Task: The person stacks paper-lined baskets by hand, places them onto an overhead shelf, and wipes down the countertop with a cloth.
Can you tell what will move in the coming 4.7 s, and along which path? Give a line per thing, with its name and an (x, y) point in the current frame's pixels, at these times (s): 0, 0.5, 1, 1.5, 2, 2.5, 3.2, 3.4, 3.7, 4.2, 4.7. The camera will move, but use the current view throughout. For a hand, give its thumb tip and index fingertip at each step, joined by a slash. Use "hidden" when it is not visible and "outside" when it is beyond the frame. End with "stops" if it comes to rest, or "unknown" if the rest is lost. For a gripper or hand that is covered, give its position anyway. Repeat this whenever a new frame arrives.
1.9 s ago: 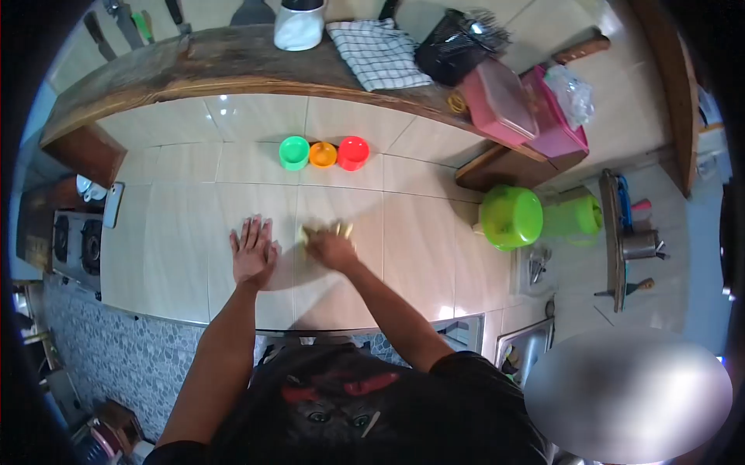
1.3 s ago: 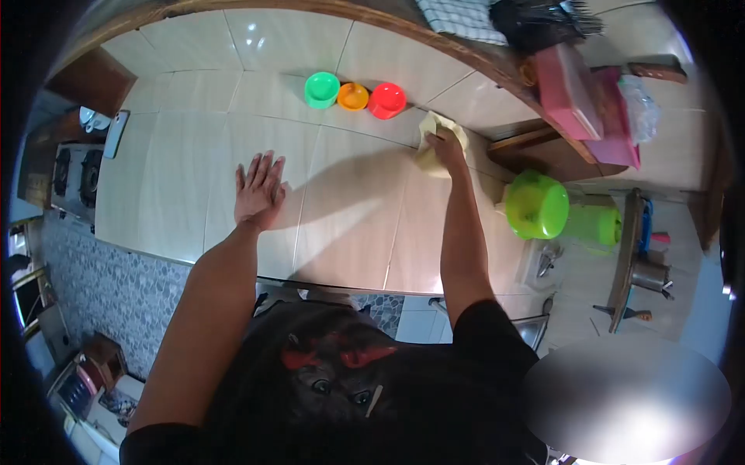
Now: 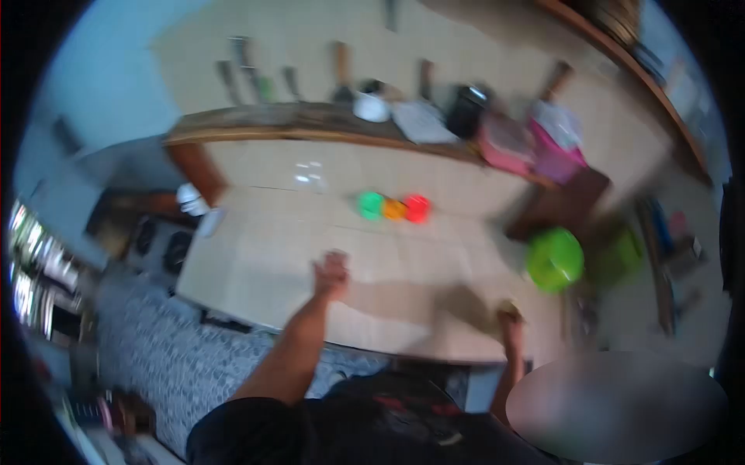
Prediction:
yellow cleaning cloth: (508, 310) (461, 281) (347, 362) (283, 369) (220, 396) (195, 386) (222, 270) (227, 268) (256, 234) (269, 205) (215, 334)
left hand: (345, 275)/(344, 257) (356, 345)/(348, 327) (321, 354)/(314, 342) (289, 380)/(281, 363) (222, 420)/(211, 418) (181, 381)/(195, 370) (176, 311)/(191, 311) (191, 292)/(204, 295) (195, 270)/(197, 268) (213, 271)/(202, 263) (200, 269)/(201, 265)
right hand: (499, 314)/(498, 312) (451, 284)/(452, 279) (341, 362)/(339, 361) (283, 362)/(278, 365) (220, 371)/(221, 368) (200, 363)/(204, 368) (210, 289)/(217, 264) (218, 282)/(218, 265) (261, 227)/(261, 231) (258, 219)/(257, 207) (216, 325)/(215, 328)

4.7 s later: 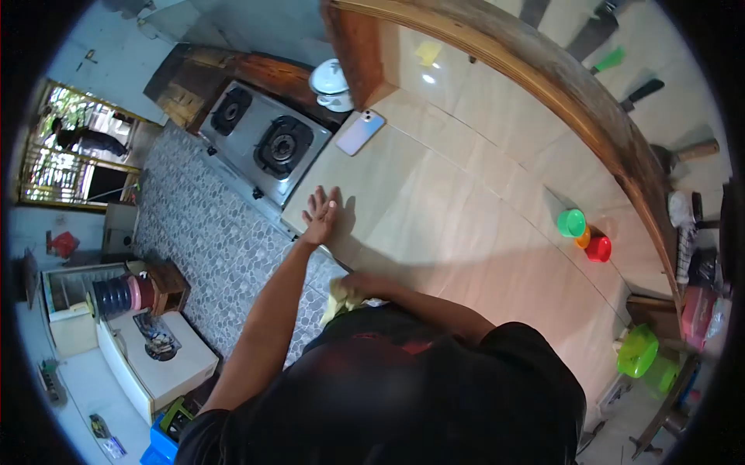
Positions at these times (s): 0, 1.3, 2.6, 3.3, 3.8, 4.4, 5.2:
yellow cleaning cloth: (338, 300) (325, 263) (557, 403) (584, 395) (539, 368) (575, 362) (615, 322)
left hand: (335, 206)/(331, 193) (284, 340)/(301, 334) (516, 381)/(522, 370) (513, 386)/(528, 359) (497, 383)/(514, 366) (453, 312)/(457, 292) (457, 309)/(456, 287)
right hand: (343, 290)/(337, 288) (322, 286)/(322, 274) (548, 408)/(553, 402) (579, 383)/(589, 383) (550, 379)/(547, 366) (565, 354)/(567, 360) (622, 320)/(619, 313)

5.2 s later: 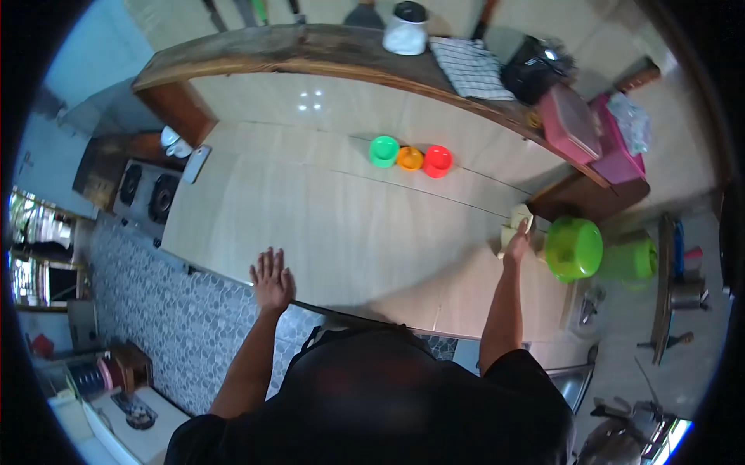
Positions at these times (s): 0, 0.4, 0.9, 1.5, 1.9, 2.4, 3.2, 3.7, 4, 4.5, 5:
yellow cleaning cloth: (516, 228) (497, 220) (431, 225) (290, 143) (268, 136) (222, 229) (221, 174) (213, 175) (215, 180) (191, 230) (191, 203)
left hand: (285, 270)/(277, 251) (279, 269)/(271, 250) (177, 222)/(168, 216) (167, 211)/(162, 210) (168, 210)/(161, 209) (168, 212)/(163, 211) (166, 213)/(161, 212) (164, 213)/(159, 212) (166, 213)/(162, 212) stops
right hand: (521, 220)/(518, 218) (482, 216)/(493, 214) (410, 216)/(428, 215) (270, 146)/(290, 141) (260, 139)/(270, 134) (229, 223)/(231, 226) (211, 186)/(219, 172) (202, 183)/(213, 170) (202, 187)/(219, 173) (187, 236)/(200, 244) (197, 186)/(198, 189)

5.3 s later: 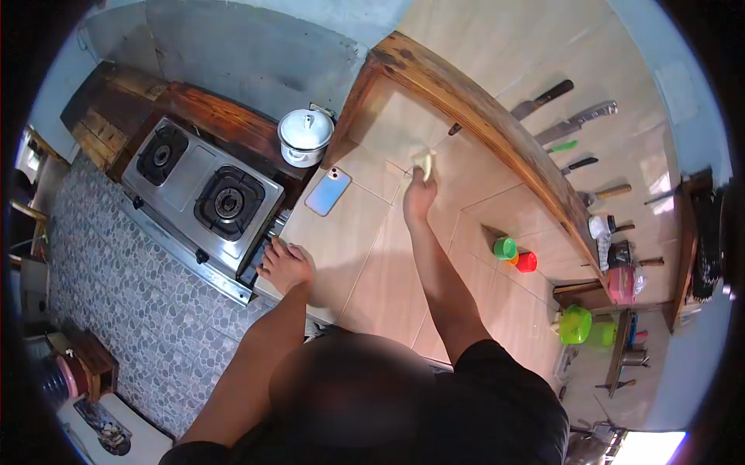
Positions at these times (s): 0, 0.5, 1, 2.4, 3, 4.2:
yellow cleaning cloth: (424, 163) (366, 156) (384, 205) (385, 241) (438, 196) (473, 201)
right hand: (413, 172)/(414, 164) (363, 170)/(353, 158) (377, 227)/(369, 213) (373, 250)/(370, 235) (444, 199)/(446, 188) (462, 219)/(465, 208)

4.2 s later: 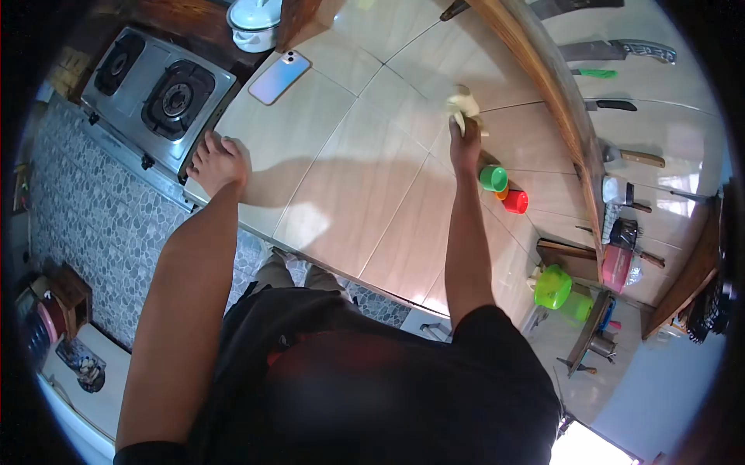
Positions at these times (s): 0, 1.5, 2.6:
yellow cleaning cloth: (463, 109) (465, 162) (447, 310)
left hand: (226, 140)/(207, 131) (371, 242)/(369, 216) (374, 237)/(363, 212)
right hand: (446, 128)/(451, 116) (449, 168)/(453, 154) (454, 310)/(451, 299)

